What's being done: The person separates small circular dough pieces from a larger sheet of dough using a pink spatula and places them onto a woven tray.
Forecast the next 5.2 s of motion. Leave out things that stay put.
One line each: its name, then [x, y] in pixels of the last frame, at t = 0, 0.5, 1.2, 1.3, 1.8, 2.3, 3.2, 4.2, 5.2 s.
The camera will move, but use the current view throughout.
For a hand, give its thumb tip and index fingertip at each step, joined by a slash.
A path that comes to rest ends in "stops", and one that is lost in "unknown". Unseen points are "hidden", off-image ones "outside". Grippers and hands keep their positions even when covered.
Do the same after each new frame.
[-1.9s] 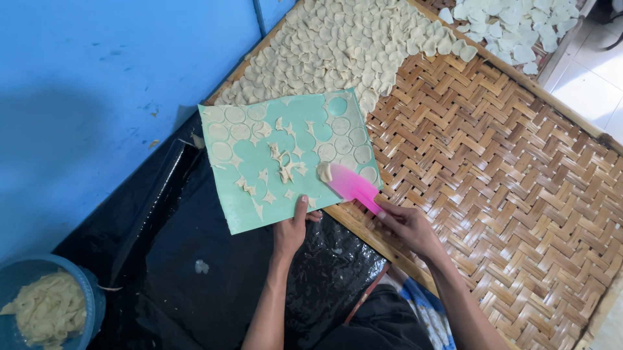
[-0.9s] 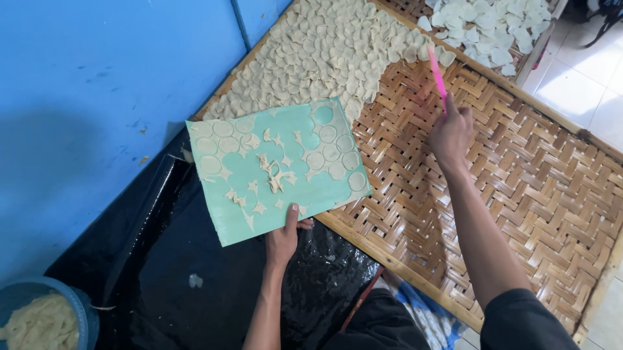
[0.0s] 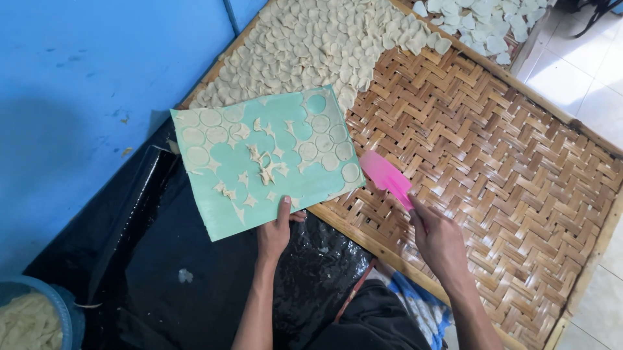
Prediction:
pink spatula: [390, 179] [380, 181] [423, 123] [430, 105] [439, 66] [430, 76] [364, 171] [357, 176] [390, 162]
round dough piece: [350, 172] [348, 173] [407, 98] [411, 82] [427, 41] hidden hidden hidden hidden
round dough piece: [330, 161] [330, 161] [330, 161] [330, 161] [330, 161] [330, 161] [330, 161] [328, 162] [363, 144]
right hand: [412, 214]/[409, 193] [405, 211]/[402, 195] [433, 157]/[431, 149] [437, 139]/[431, 133] [442, 92]/[441, 87] [438, 116]/[442, 97] [384, 201]/[383, 186] [384, 210]/[379, 195] [414, 197]/[410, 188]

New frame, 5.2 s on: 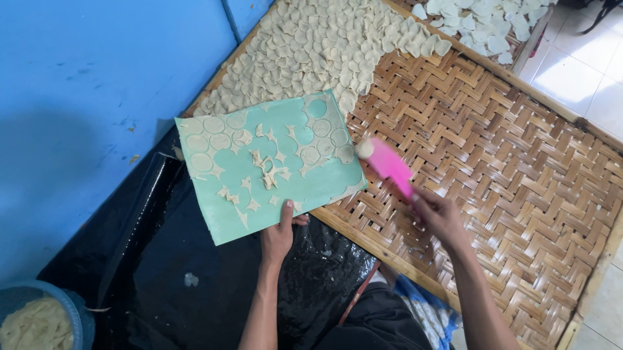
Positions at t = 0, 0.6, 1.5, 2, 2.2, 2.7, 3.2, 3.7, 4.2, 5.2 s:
pink spatula: [392, 166] [451, 69] [351, 165] [345, 165] [341, 163] [338, 168] [382, 126] [409, 71] [419, 64] [378, 164]
round dough piece: [365, 149] [430, 50] hidden hidden hidden hidden hidden hidden hidden hidden
round dough piece: [310, 155] [310, 155] [310, 155] [310, 155] [310, 155] [305, 156] [358, 106] [388, 51] stops
right hand: [417, 201]/[413, 191] [454, 100]/[460, 89] [376, 201]/[374, 181] [367, 191]/[365, 176] [363, 192]/[361, 175] [363, 197]/[359, 184] [398, 164]/[394, 156] [417, 96]/[420, 89] [429, 105]/[433, 80] [396, 196]/[395, 178]

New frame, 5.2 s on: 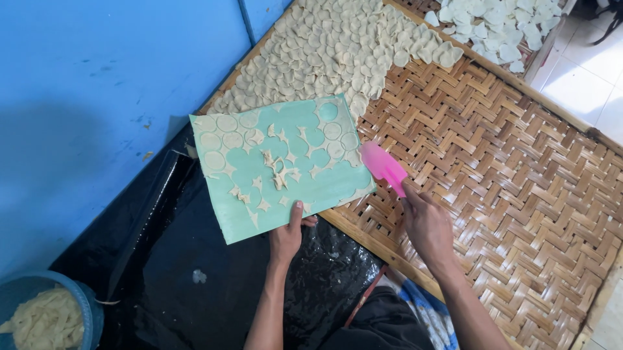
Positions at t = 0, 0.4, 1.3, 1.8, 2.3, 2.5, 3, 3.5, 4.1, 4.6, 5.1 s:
pink spatula: [386, 168] [382, 173] [434, 81] [438, 69] [379, 156] [390, 156] [384, 155] [385, 153] [375, 156] [389, 146] [361, 185]
round dough piece: [353, 157] [353, 160] [417, 61] [413, 59] [413, 59] [413, 59] [413, 59] [413, 59] [413, 59] [413, 59] hidden
round dough piece: [349, 141] [349, 141] [349, 141] [349, 141] [349, 141] [349, 141] [349, 141] [349, 141] [347, 142] [364, 124] [327, 174]
right hand: [404, 201]/[403, 183] [405, 206]/[403, 191] [441, 112]/[444, 99] [444, 109]/[449, 84] [402, 188]/[401, 170] [409, 191]/[410, 171] [399, 185]/[402, 169] [402, 182]/[403, 167] [399, 187]/[395, 172] [412, 178]/[405, 168] [397, 211]/[386, 202]

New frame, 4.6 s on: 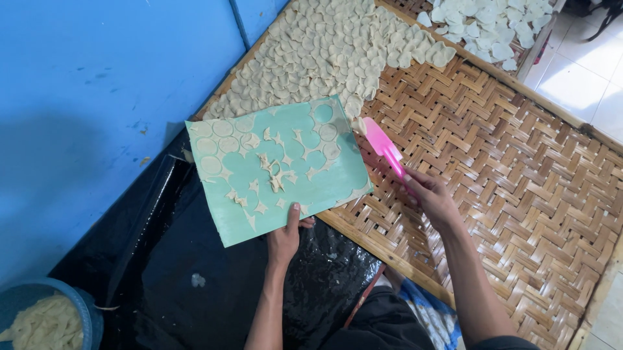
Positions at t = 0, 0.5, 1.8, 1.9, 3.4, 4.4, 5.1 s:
pink spatula: [385, 147] [357, 186] [346, 189] [338, 185] [430, 112] [370, 158] [363, 160]
round dough piece: [359, 125] [323, 175] hidden hidden [409, 91] hidden hidden
right hand: [408, 178]/[400, 168] [393, 211]/[382, 202] [378, 220]/[371, 200] [369, 217]/[360, 196] [439, 147]/[438, 138] [394, 190]/[392, 172] [383, 187]/[382, 174]

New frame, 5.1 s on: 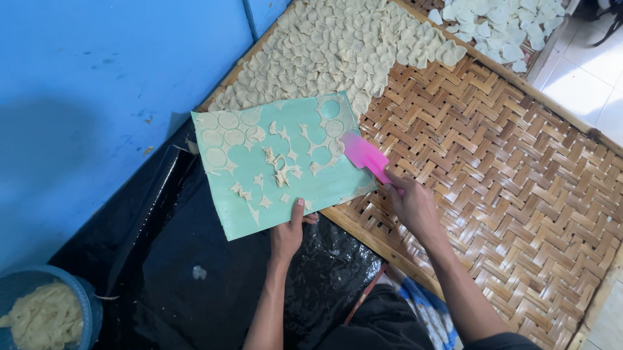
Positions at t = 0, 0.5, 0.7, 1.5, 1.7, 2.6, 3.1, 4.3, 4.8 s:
pink spatula: [368, 157] [370, 161] [365, 162] [384, 184] [403, 161] [452, 75] [375, 143] [357, 145] [434, 107]
round dough piece: [337, 147] [338, 148] [338, 148] [355, 168] [376, 142] [436, 58] hidden hidden hidden
round dough piece: [334, 128] [334, 128] [334, 128] [334, 128] [334, 128] [334, 128] [334, 128] [329, 133] [413, 83]
right hand: [388, 186]/[386, 172] [391, 189]/[390, 177] [385, 190]/[382, 177] [415, 211]/[406, 201] [429, 196]/[423, 184] [458, 112]/[465, 92] [397, 180]/[395, 162] [380, 178]/[375, 157] [441, 144]/[440, 132]

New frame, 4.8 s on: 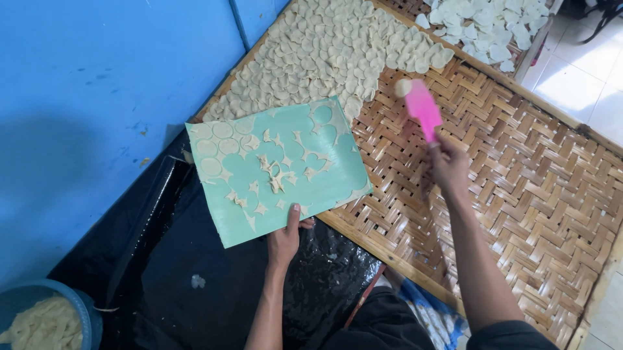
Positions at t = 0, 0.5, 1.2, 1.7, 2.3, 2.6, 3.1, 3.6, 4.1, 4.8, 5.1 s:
green plastic sheet with dough: [279, 169] [280, 168] [286, 169] [293, 188] [312, 194] [310, 202] stops
pink spatula: [424, 110] [456, 85] [419, 131] [401, 157] [405, 155] [391, 174] [388, 177] [379, 196] [389, 185] [378, 173] [376, 171]
round dough piece: [402, 87] [440, 64] hidden hidden hidden hidden hidden hidden hidden hidden hidden
left hand: [296, 206]/[305, 208] [297, 205]/[306, 208] [298, 205]/[308, 204] [275, 218]/[282, 202] [256, 185]/[263, 172] [259, 191]/[258, 190] stops
right hand: [433, 146]/[432, 134] [456, 115]/[461, 103] [427, 176]/[433, 156] [415, 201]/[419, 179] [414, 200]/[419, 181] [411, 211]/[412, 190] [408, 213]/[409, 193] [410, 233]/[403, 213] [413, 220]/[413, 201] [398, 203]/[398, 190] [397, 202]/[395, 188]

